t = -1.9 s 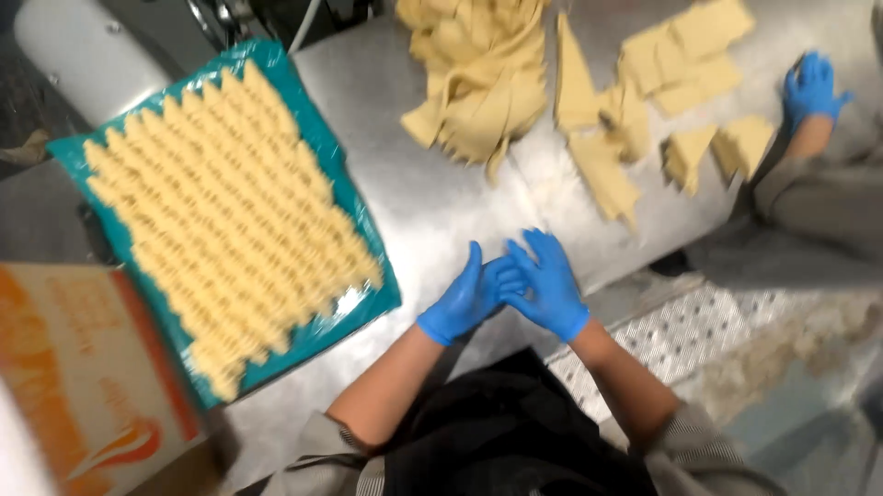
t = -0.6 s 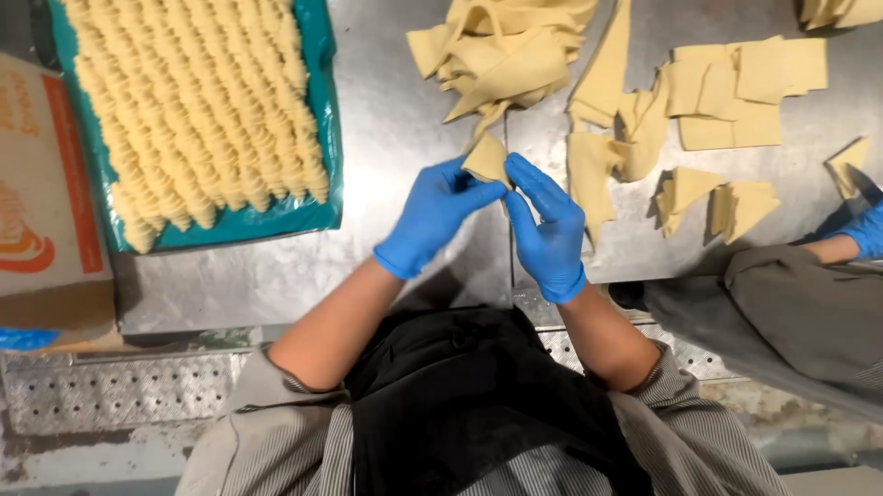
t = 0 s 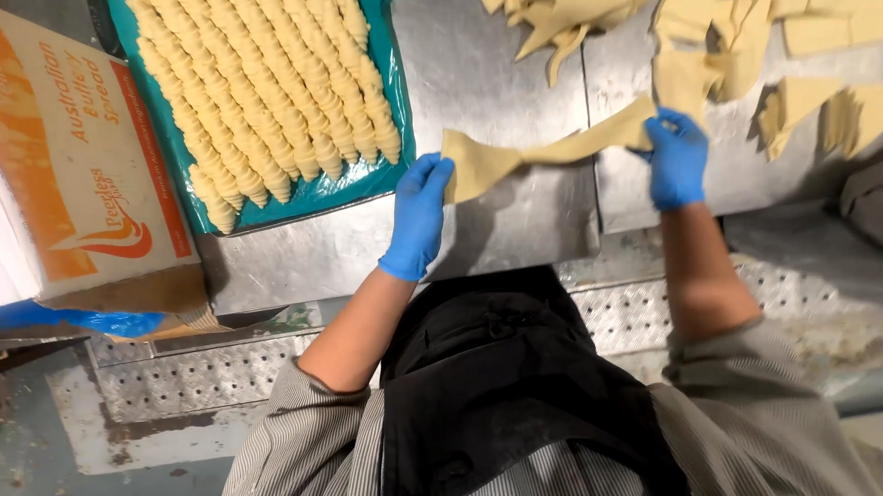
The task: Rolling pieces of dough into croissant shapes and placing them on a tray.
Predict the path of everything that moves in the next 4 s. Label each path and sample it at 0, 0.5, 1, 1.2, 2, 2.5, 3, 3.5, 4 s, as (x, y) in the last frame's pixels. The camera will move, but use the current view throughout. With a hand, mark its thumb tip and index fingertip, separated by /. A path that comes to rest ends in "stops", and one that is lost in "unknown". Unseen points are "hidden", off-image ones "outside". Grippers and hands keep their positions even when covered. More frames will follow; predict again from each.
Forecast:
dough triangle rolled into a croissant: (477, 164) (476, 204) (462, 188) (458, 172) (457, 177) (464, 187) (469, 177) (464, 176) (465, 167)
dough triangle rolled into a croissant: (618, 131) (603, 119) stops
left hand: (450, 163)/(458, 161) (473, 247)/(477, 235) (489, 281)/(498, 235) (485, 279)/(494, 233) (459, 247)/(436, 202) (462, 248)/(462, 235) (470, 256)/(470, 220) (456, 246)/(457, 213) (428, 226)/(409, 190)
right hand: (651, 122)/(656, 110) (468, 168)/(453, 173) (448, 138)/(442, 138) (443, 94)/(445, 99) (478, 231)/(477, 198) (483, 245)/(478, 226) (478, 263)/(480, 226) (476, 248)/(474, 213) (462, 242)/(456, 207)

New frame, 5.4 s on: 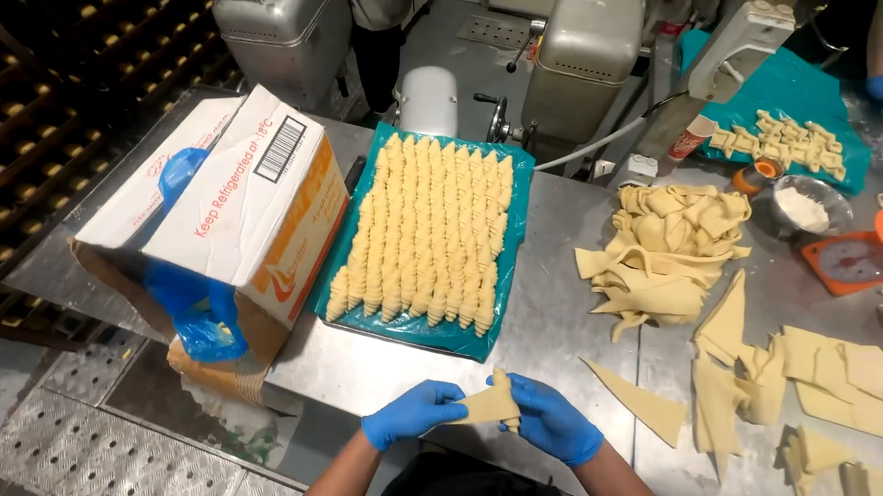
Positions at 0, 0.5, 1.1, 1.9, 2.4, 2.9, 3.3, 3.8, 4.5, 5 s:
dough triangle rolled into a croissant: (495, 404) (574, 423) (630, 431) (628, 418) (620, 415) (612, 396) (481, 345) (352, 297) (344, 268) (365, 315)
left hand: (466, 415)/(468, 419) (524, 410)/(530, 403) (568, 396)/(575, 391) (573, 386)/(577, 379) (577, 391)/(580, 385) (570, 370)/(578, 365) (457, 328)/(464, 323) (345, 291)/(346, 270) (337, 279)/(337, 258) (375, 308)/(370, 270)
right hand: (514, 393)/(491, 389) (583, 414)/(555, 396) (636, 430)/(605, 396) (640, 420)/(602, 381) (632, 421)/(596, 383) (620, 400)/(592, 361) (500, 346)/(485, 317) (369, 311)/(367, 297) (346, 294)/(358, 289) (420, 345)/(424, 342)

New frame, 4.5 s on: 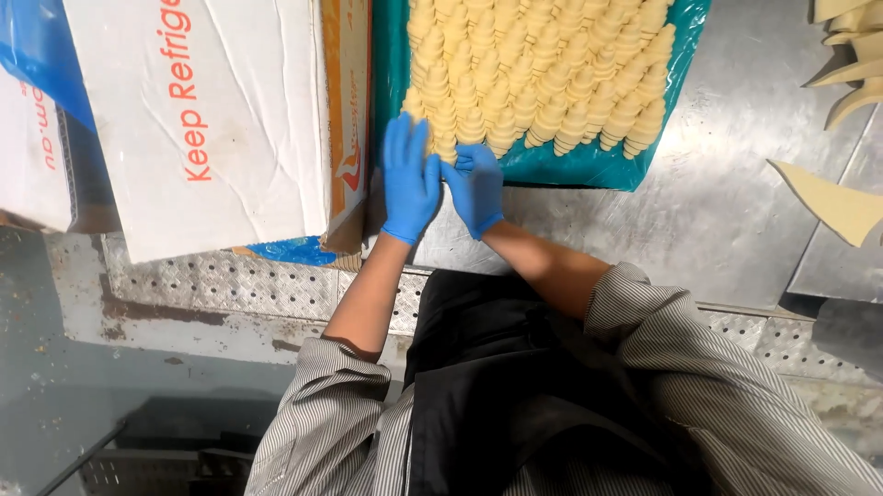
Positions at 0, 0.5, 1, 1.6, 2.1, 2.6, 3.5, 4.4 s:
dough triangle rolled into a croissant: (443, 141) (495, 206) stops
dough triangle rolled into a croissant: (837, 205) (837, 205) (810, 223) (781, 226) (769, 264) (720, 272) (708, 263) (702, 230)
left hand: (432, 154)/(419, 121) (493, 177)/(469, 121) (617, 217)/(594, 167) (737, 278)/(714, 234) (785, 288)/(778, 278) (757, 305)/(745, 296) (713, 336)/(730, 296) (705, 341)/(725, 295)
right hand: (442, 164)/(456, 151) (574, 219)/(574, 211) (809, 235)/(841, 213) (804, 247)/(812, 232) (828, 256)/(805, 245) (766, 230)/(717, 241) (719, 239)/(701, 230) (739, 125)/(737, 121)

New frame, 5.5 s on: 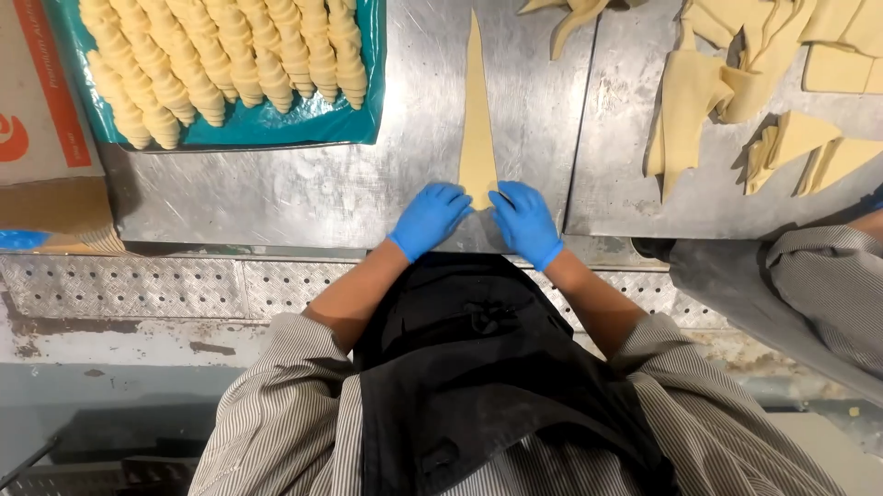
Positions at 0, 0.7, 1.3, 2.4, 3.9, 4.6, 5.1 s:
dough triangle rolled into a croissant: (477, 149) (477, 135) (484, 110) (499, 265) (591, 243) (451, 215) (182, 196)
left hand: (466, 218)/(469, 201) (470, 207)/(469, 171) (431, 197)/(414, 162) (449, 236)/(451, 227) (468, 169)/(478, 149) (409, 171)/(411, 152) (229, 156)/(236, 133)
right hand: (492, 216)/(490, 196) (480, 211)/(483, 173) (474, 203)/(474, 161) (527, 239)/(496, 200) (590, 229)/(557, 165) (479, 207)/(452, 153) (242, 180)/(227, 145)

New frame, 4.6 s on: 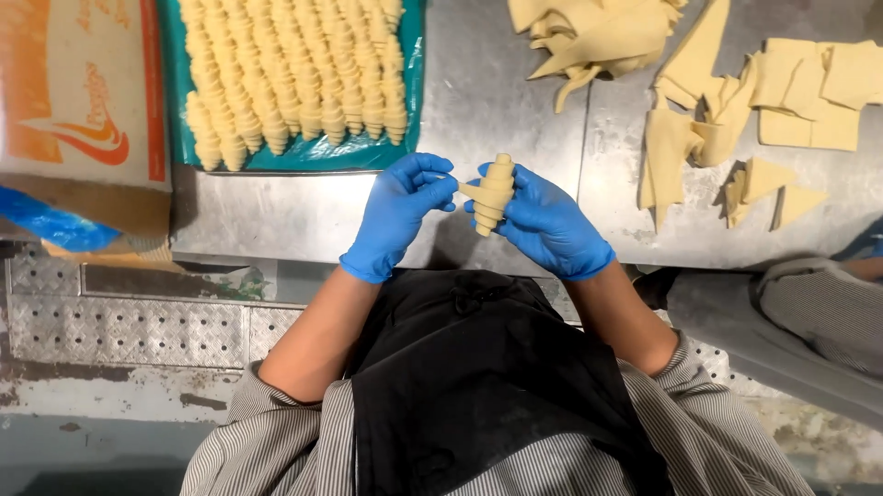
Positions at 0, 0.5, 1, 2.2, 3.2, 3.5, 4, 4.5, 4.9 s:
dough triangle rolled into a croissant: (493, 194) (277, 186) (232, 119) (231, 142) stops
dough triangle rolled into a croissant: hidden hidden hidden hidden (608, 196) (584, 204) (561, 220) (556, 228) (553, 233)
flat dough triangle: hidden hidden hidden hidden (607, 186) (584, 200) (559, 215) (556, 224) (529, 218)
left hand: (448, 183)/(449, 171) (299, 174)/(304, 159) (251, 127)/(221, 96) (570, 82)/(567, 37) (618, 181)/(609, 164) (573, 212)/(584, 183) (550, 224)/(554, 197) (557, 252)/(557, 206) (518, 199)/(529, 192)
right hand: (508, 204)/(483, 170) (314, 186)/(302, 162) (277, 148)/(290, 132) (560, 278)/(561, 268) (622, 218)/(590, 202) (578, 226)/(560, 213) (553, 231)/(539, 222) (546, 242)/(541, 235) (564, 234)/(560, 227)

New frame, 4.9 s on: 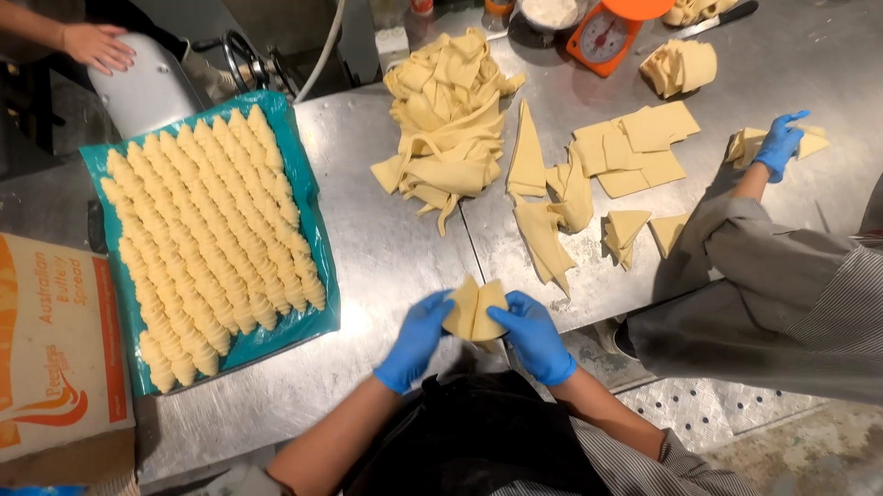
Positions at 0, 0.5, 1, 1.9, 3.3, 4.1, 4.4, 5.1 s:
dough triangle rolled into a croissant: (488, 311) (501, 320) (524, 327) (437, 300) (412, 308) (423, 316) (424, 310) (421, 300)
flat dough triangle: (461, 309) (452, 306) (424, 283) (351, 232) stops
left hand: (444, 298)/(454, 290) (435, 285)/(414, 273) (400, 271)/(390, 271) (435, 307)/(448, 304) (451, 377)/(443, 339) (442, 380)/(433, 347) (437, 371)/(429, 339) (392, 367)/(369, 347)
right hand: (496, 308)/(493, 305) (518, 320)/(511, 313) (547, 332)/(542, 324) (454, 273)/(434, 294) (395, 264)/(397, 261) (456, 384)/(445, 349) (454, 375)/(443, 342) (443, 364)/(426, 334)

